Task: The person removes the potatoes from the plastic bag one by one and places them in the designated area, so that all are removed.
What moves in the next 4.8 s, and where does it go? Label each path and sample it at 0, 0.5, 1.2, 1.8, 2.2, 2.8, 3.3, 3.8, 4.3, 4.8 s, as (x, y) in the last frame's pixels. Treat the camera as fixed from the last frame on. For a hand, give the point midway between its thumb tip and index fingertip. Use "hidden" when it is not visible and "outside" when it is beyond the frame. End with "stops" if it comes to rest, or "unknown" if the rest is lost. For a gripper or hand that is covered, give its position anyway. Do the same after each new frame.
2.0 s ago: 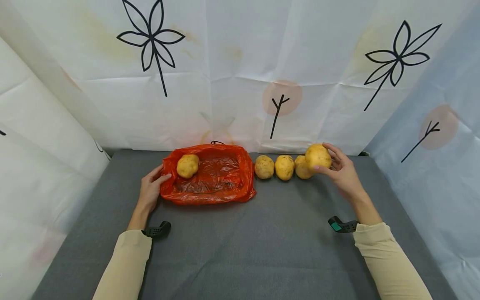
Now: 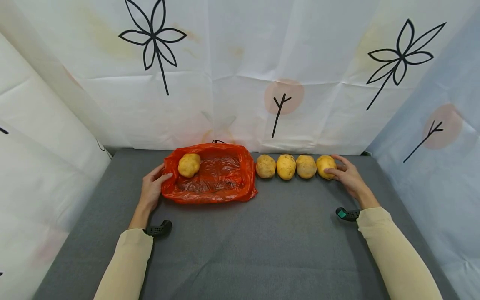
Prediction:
right hand: (329, 161) (328, 160) (332, 155) (326, 152) (314, 153) (289, 151) (262, 152) (241, 153) (224, 157) (207, 159)

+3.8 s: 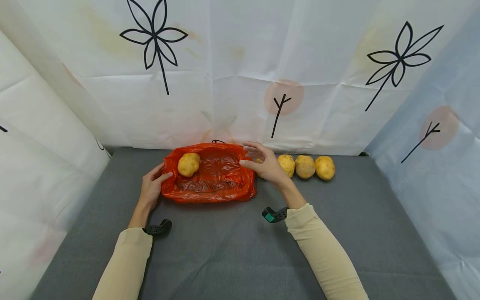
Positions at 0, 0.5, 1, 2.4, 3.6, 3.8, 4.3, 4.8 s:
yellow potato: (188, 164) (188, 164) (188, 164) (189, 164) (190, 164) (192, 164) (201, 161) (214, 156)
right hand: (241, 152) (224, 156) (207, 158) (186, 157) (185, 160) (188, 160) (197, 158) (212, 155)

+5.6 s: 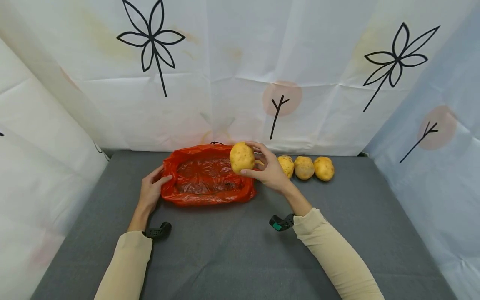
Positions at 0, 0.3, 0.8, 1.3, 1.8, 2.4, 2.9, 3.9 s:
yellow potato: (242, 158) (257, 158) (281, 157) (307, 156) (332, 156) (348, 164) (345, 169) (343, 169)
right hand: (242, 157) (257, 157) (282, 156) (309, 154) (335, 153) (351, 160) (346, 164) (347, 162)

